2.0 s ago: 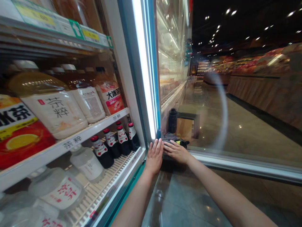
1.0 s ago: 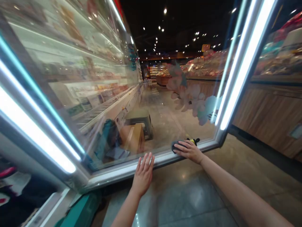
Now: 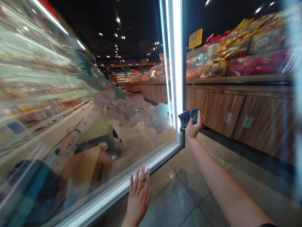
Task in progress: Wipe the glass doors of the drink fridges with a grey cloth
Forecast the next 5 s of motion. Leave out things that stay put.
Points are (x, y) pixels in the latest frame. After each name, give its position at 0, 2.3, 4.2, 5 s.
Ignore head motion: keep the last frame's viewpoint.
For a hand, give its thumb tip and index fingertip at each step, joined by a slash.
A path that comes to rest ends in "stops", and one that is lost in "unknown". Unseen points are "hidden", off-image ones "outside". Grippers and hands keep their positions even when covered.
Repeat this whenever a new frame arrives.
grey cloth: (188, 119) (194, 73) hidden hidden
silver-framed glass fridge door: (99, 88) (97, 71) hidden hidden
left hand: (149, 185)/(149, 171) (182, 77)/(195, 58) unknown
right hand: (191, 119)/(199, 110) (194, 59)/(188, 66) unknown

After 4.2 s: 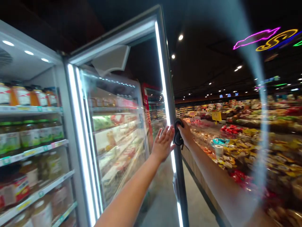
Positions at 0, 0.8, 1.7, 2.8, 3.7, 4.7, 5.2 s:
grey cloth: (178, 132) (113, 115) hidden hidden hidden hidden hidden
silver-framed glass fridge door: (125, 154) (90, 177) outside outside stops
left hand: (174, 145)/(174, 130) (116, 172)/(85, 125) unknown
right hand: (175, 121)/(175, 117) (106, 105)/(115, 75) unknown

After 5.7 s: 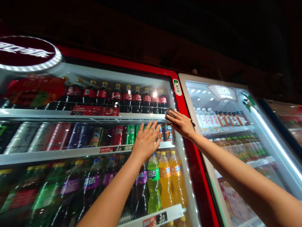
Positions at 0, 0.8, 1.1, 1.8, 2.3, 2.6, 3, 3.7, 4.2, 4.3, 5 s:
grey cloth: (170, 116) (166, 109) (173, 111) (151, 113) (140, 120) (146, 110) (141, 114) (124, 124) (110, 123) (119, 123) (115, 117)
left hand: (160, 139)/(162, 125) (161, 140)/(162, 125) (148, 144)/(152, 130) (119, 144)/(124, 128) (119, 146)/(124, 130) (120, 147)/(124, 131) (120, 147)/(124, 131) (75, 164)/(85, 145) (77, 165)/(82, 146) stops
right hand: (171, 122)/(167, 114) (167, 114)/(163, 108) (172, 116)/(167, 110) (153, 121)/(148, 115) (142, 129)/(136, 123) (145, 117)/(141, 108) (141, 121)/(137, 113) (125, 135)/(118, 126) (112, 132)/(108, 126) (119, 131)/(116, 127) (116, 124)/(111, 121)

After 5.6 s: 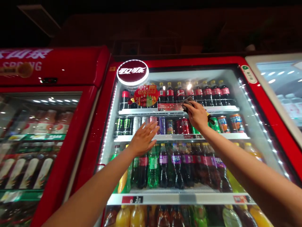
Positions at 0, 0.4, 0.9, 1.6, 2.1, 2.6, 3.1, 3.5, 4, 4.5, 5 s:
grey cloth: (188, 105) (186, 106) (179, 102) (156, 107) (153, 108) (143, 110) (136, 110) (133, 106) (130, 108) (122, 112) (115, 111)
left hand: (155, 140)/(160, 127) (148, 139)/(153, 127) unknown
right hand: (188, 109)/(183, 105) (186, 111)/(181, 106) (177, 106)/(175, 101) (157, 113)/(153, 107) (155, 115)/(149, 109) (144, 117)/(139, 112) (138, 117)/(132, 113) (133, 113)/(129, 108) (131, 114)/(126, 110) (123, 118)/(119, 114) (116, 117)/(111, 113)

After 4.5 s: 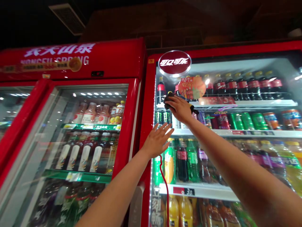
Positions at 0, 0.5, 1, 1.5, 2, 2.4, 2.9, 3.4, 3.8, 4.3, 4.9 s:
grey cloth: (170, 100) (163, 100) (157, 96) (153, 100) (145, 107) (143, 108) (145, 112) (158, 106) (161, 108) (177, 103) (197, 106)
left hand: (169, 142)/(174, 130) (160, 146)/(165, 133) (160, 147)/(165, 133) unknown
right hand: (171, 107)/(166, 103) (164, 106)/(158, 102) (156, 102)/(151, 98) (155, 105)/(149, 101) (147, 111)/(141, 109) (146, 111)/(140, 109) (148, 117)/(141, 114) (160, 112)/(154, 108) (165, 115)/(158, 110) (179, 112)/(172, 105) (197, 113)/(191, 106)

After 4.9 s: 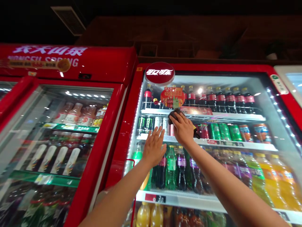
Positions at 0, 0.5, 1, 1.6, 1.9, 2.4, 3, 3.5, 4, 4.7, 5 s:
grey cloth: (175, 117) (186, 116) (193, 113) (206, 115) (196, 113) (207, 113) (226, 109) (222, 110) (232, 110) (250, 118) (255, 114)
left hand: (164, 144)/(165, 129) (172, 145)/(173, 130) (173, 145)/(173, 130) (173, 144)/(174, 129) (173, 143)/(174, 129) (202, 147)/(203, 133) (206, 147)/(214, 132) (207, 147)/(213, 132) (208, 147)/(212, 133) (208, 147)/(212, 132) (214, 146)/(217, 132)
right hand: (174, 123)/(170, 116) (185, 123)/(179, 115) (191, 120)/(186, 111) (202, 123)/(198, 114) (196, 120)/(189, 112) (207, 120)/(200, 112) (225, 117)/(219, 106) (222, 118)/(215, 108) (231, 118)/(223, 109) (247, 124)/(241, 116) (255, 121)/(245, 113)

